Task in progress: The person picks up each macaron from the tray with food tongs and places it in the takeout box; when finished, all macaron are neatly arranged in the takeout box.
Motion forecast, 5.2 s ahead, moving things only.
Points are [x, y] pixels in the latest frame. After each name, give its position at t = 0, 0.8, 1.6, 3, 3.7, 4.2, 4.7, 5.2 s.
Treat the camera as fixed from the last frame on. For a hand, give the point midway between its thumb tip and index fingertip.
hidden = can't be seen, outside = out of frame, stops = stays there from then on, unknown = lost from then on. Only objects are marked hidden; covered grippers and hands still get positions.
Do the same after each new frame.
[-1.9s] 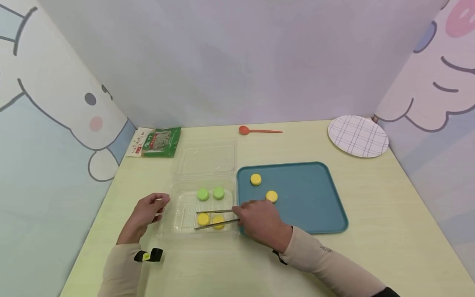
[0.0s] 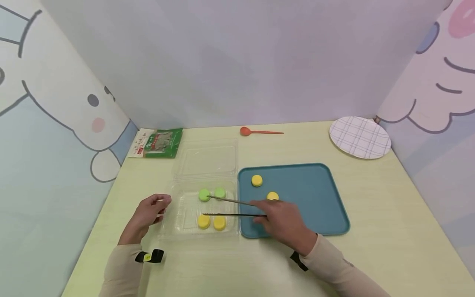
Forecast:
metal food tongs: [240, 209] [259, 205] [275, 203] [293, 206] [297, 208] [294, 205] [285, 200] [269, 197]
yellow macaron: [272, 196] [272, 196] [272, 196] [272, 196] [274, 195] [271, 193] [260, 188] [242, 188]
right hand: [251, 216] [275, 216] [290, 215] [310, 218] [316, 220] [311, 215] [303, 210] [283, 208]

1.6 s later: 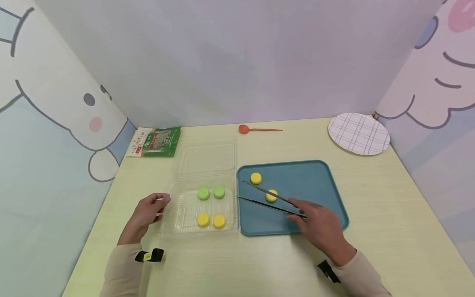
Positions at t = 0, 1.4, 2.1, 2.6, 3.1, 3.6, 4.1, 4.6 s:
metal food tongs: [275, 201] [292, 204] [296, 206] [293, 202] [284, 197] [268, 195] [252, 197] [234, 196]
yellow macaron: [272, 196] [272, 196] [274, 193] [270, 191] [259, 186] [241, 187] [225, 191] [207, 193]
right hand: [290, 213] [309, 215] [315, 218] [310, 213] [302, 208] [282, 206] [267, 206] [247, 204]

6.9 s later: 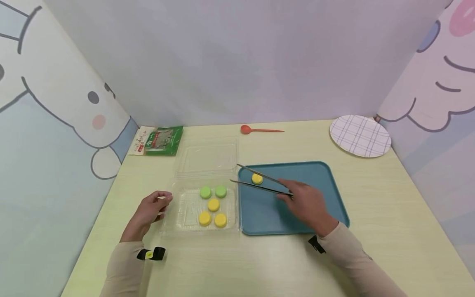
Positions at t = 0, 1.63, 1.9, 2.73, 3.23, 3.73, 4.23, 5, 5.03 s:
metal food tongs: [264, 182] [283, 186] [284, 185] [279, 176] [259, 181] [238, 193] [226, 202] [216, 204] [216, 204]
yellow macaron: [257, 178] [258, 177] [258, 176] [252, 166] [229, 173] [207, 190] [197, 203] [192, 206] [192, 206]
right hand: [278, 191] [297, 194] [297, 194] [296, 186] [274, 189] [251, 200] [240, 207] [228, 209] [228, 209]

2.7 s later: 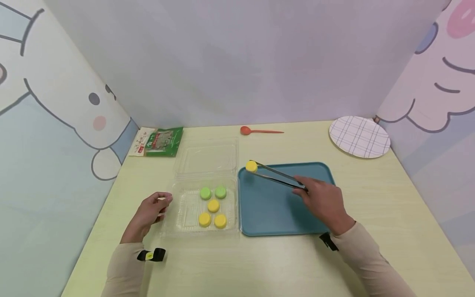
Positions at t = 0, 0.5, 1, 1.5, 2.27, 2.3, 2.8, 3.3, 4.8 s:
metal food tongs: [278, 177] [258, 181] [238, 193] [226, 203] [215, 204] [215, 204] [212, 204] [214, 204] [243, 189]
yellow macaron: [252, 167] [229, 174] [207, 191] [197, 204] [192, 207] stops
right hand: [295, 187] [273, 190] [251, 200] [239, 208] [228, 209] [227, 209] [224, 209] [226, 209] [253, 198]

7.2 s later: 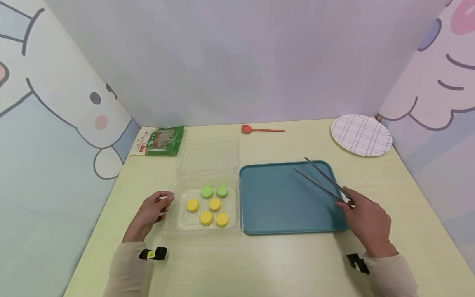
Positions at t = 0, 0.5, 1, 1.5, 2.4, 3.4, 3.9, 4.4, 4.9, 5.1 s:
metal food tongs: [328, 186] [346, 186] [360, 189] [359, 191] [357, 191] [360, 199] stops
left hand: [170, 198] [170, 198] [170, 198] [170, 198] [170, 199] [166, 165] [177, 161] [171, 156] [163, 159] [160, 167]
right hand: [344, 199] [363, 202] [377, 205] [373, 215] [361, 210] [246, 153] [240, 155] [236, 143] [234, 150] [233, 159]

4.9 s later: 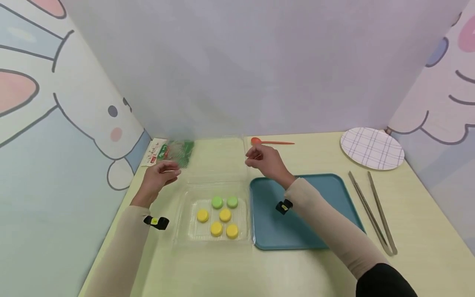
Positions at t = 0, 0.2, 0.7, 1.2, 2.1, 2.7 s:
clear plastic hinged takeout box: [214, 196] [213, 198] [212, 208] [212, 210] [215, 214] [216, 214]
left hand: [176, 169] [172, 177] [164, 191] [166, 202] [171, 226] [173, 242]
right hand: [246, 161] [245, 170] [248, 189] [249, 197] [253, 219] [251, 233]

